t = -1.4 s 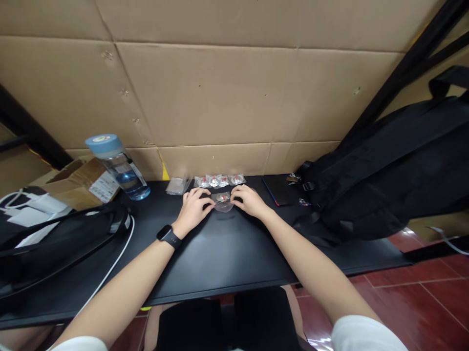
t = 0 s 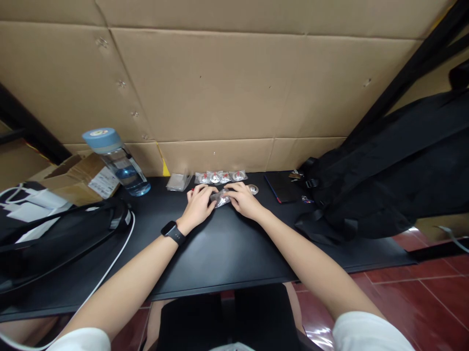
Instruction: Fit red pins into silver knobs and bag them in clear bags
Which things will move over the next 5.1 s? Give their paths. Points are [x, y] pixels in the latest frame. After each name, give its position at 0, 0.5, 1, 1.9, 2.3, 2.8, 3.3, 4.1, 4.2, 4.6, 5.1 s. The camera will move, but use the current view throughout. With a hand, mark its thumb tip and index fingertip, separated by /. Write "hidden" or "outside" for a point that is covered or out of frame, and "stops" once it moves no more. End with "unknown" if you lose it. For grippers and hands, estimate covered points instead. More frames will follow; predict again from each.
clear bag filled with silver knobs: [222, 198] [222, 198] [218, 195] [233, 181] [235, 172] stops
round silver knob: [253, 189] [253, 189] [253, 189] [253, 189] [253, 189] [251, 189] [249, 189] [243, 193] [242, 194] [239, 196] [230, 193]
small red pin: hidden hidden hidden hidden hidden hidden [198, 193] [209, 202] stops
left hand: [215, 202]/[219, 194] [219, 203]/[218, 192] [211, 198]/[211, 189] [208, 200]/[211, 193] [215, 214]/[218, 214] [198, 196]/[199, 197] [198, 196]/[200, 196] [207, 201]/[208, 202] [207, 202]/[208, 201] [210, 201]/[210, 203] [210, 202]/[211, 204]
right hand: [233, 199]/[220, 196] [231, 202]/[219, 195] [227, 196]/[222, 190] [240, 183]/[241, 173] [239, 174]/[238, 167] [241, 183]/[241, 179] [249, 192]/[247, 184] [244, 198]/[242, 189] [243, 199]/[240, 190] [241, 201]/[238, 191] [231, 199]/[230, 190]

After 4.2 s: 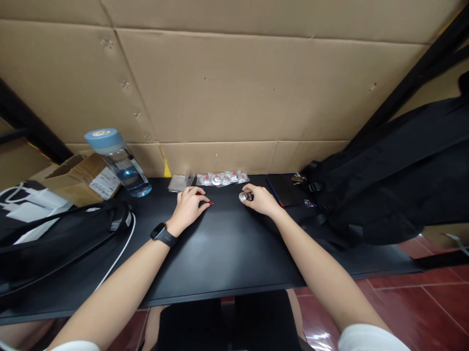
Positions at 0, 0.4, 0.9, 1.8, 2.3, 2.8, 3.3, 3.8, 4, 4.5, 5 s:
round silver knob: [244, 197] [241, 198] [233, 195] [220, 201] stops
right hand: [245, 202]/[242, 193] [243, 204]/[240, 194] [233, 202]/[233, 193] [220, 212]/[221, 195] stops

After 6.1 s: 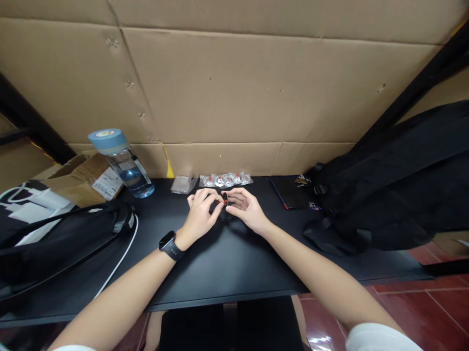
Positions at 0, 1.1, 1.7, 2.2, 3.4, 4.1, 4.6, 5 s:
round silver knob: [225, 199] [224, 201] [225, 201] [224, 203] [228, 204] [225, 210] [230, 216] [232, 216]
small red pin: [225, 202] [222, 203] [223, 204] [223, 205] [223, 204] [229, 208] [230, 211] [233, 212]
left hand: [221, 204]/[222, 204] [222, 202]/[223, 204] [221, 201]/[221, 202] [221, 202]/[222, 202] [227, 212]/[226, 194] [225, 217]/[226, 205] [225, 220]/[230, 211] [199, 199]/[198, 195]
right hand: [227, 211]/[230, 196] [227, 213]/[230, 197] [226, 213]/[230, 197] [226, 210]/[227, 204] [230, 203]/[229, 205] [234, 206]/[232, 208] [233, 210]/[233, 212] [244, 207]/[240, 196]

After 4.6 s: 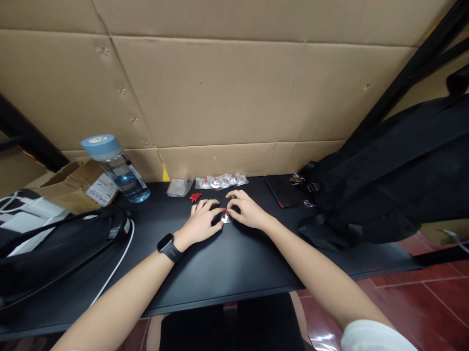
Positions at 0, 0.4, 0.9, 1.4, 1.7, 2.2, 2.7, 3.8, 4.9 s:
round silver knob: hidden [241, 200] [241, 201] [241, 201] [240, 201] [232, 196] [220, 198] [218, 203] [220, 203]
small red pin: hidden hidden [196, 197] [199, 194] [202, 193] [204, 193] [212, 198] [214, 203] [214, 204]
left hand: [222, 221]/[226, 212] [195, 201]/[194, 198] [195, 201]/[196, 196] [196, 195]/[201, 192] [200, 196]/[204, 192] [205, 195]/[205, 187] [212, 199]/[211, 198] [213, 204]/[208, 202] [216, 205]/[212, 202]
right hand: [229, 211]/[229, 213] [240, 207]/[236, 197] [244, 206]/[240, 198] [244, 206]/[241, 200] [243, 206]/[241, 199] [233, 203]/[232, 195] [221, 211]/[224, 190] [218, 217]/[226, 190] [223, 207]/[222, 206]

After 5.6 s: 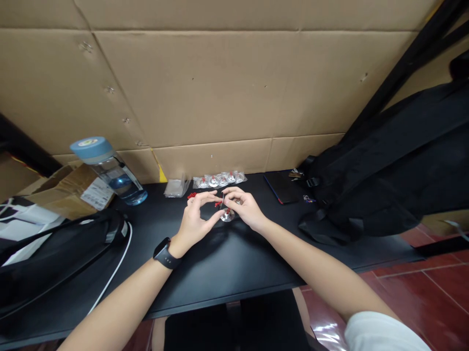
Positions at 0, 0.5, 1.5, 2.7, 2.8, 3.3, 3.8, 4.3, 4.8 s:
round silver knob: [227, 215] [227, 215] [226, 217] [224, 213] [223, 212] [218, 208] [218, 207] [218, 208] [228, 199]
small red pin: hidden hidden hidden [228, 211] [229, 208] [223, 205] [222, 206] [221, 205] [233, 200]
round silver knob: [222, 202] [219, 205] [215, 214] [212, 214] [211, 212] [212, 207] [216, 207] [216, 207] [226, 199]
small red pin: [217, 205] [215, 207] [214, 212] [210, 211] [209, 210] hidden hidden hidden [221, 201]
left hand: [222, 212]/[215, 197] [222, 215]/[219, 195] [215, 216]/[219, 213] [209, 210]/[210, 214] [209, 208]/[210, 212] [210, 203]/[209, 198] [213, 205]/[211, 198] [214, 207]/[213, 200] [181, 187]/[179, 184]
right hand: [222, 201]/[224, 205] [222, 204]/[222, 208] [222, 212]/[222, 214] [228, 212]/[228, 214] [228, 211]/[227, 212] [222, 206]/[223, 208] [220, 205]/[222, 207] [218, 212]/[216, 202] [226, 208]/[223, 194]

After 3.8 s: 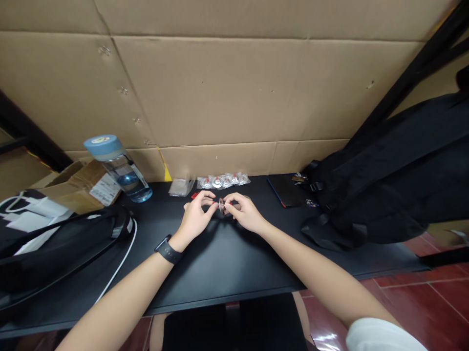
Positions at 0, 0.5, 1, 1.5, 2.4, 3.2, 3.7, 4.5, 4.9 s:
round silver knob: [222, 207] [222, 207] [232, 199] [239, 195] [253, 186] [242, 206] [243, 212] [238, 211] [235, 209]
small red pin: [226, 206] [225, 205] [236, 201] [244, 197] [256, 187] [245, 205] [246, 211] [242, 210] [239, 207]
round silver knob: [220, 207] [220, 207] [229, 199] [236, 194] [249, 185] [237, 209] [239, 213] [234, 213] [231, 210]
small red pin: hidden hidden [225, 201] [234, 195] hidden hidden hidden hidden hidden
clear plastic bag: hidden hidden [182, 186] [180, 187] [224, 209] stops
left hand: [217, 205]/[215, 198] [218, 207]/[217, 200] [186, 187]/[184, 183] [180, 187]/[179, 189] [229, 228]/[230, 223] [227, 233]/[232, 219] [224, 238]/[231, 222] stops
right hand: [224, 205]/[226, 207] [221, 212]/[220, 202] [229, 209]/[226, 195] [240, 202]/[234, 189] [250, 193]/[246, 182] [240, 218]/[235, 204] [241, 222]/[238, 214] [236, 220]/[237, 213] [234, 219]/[233, 209]

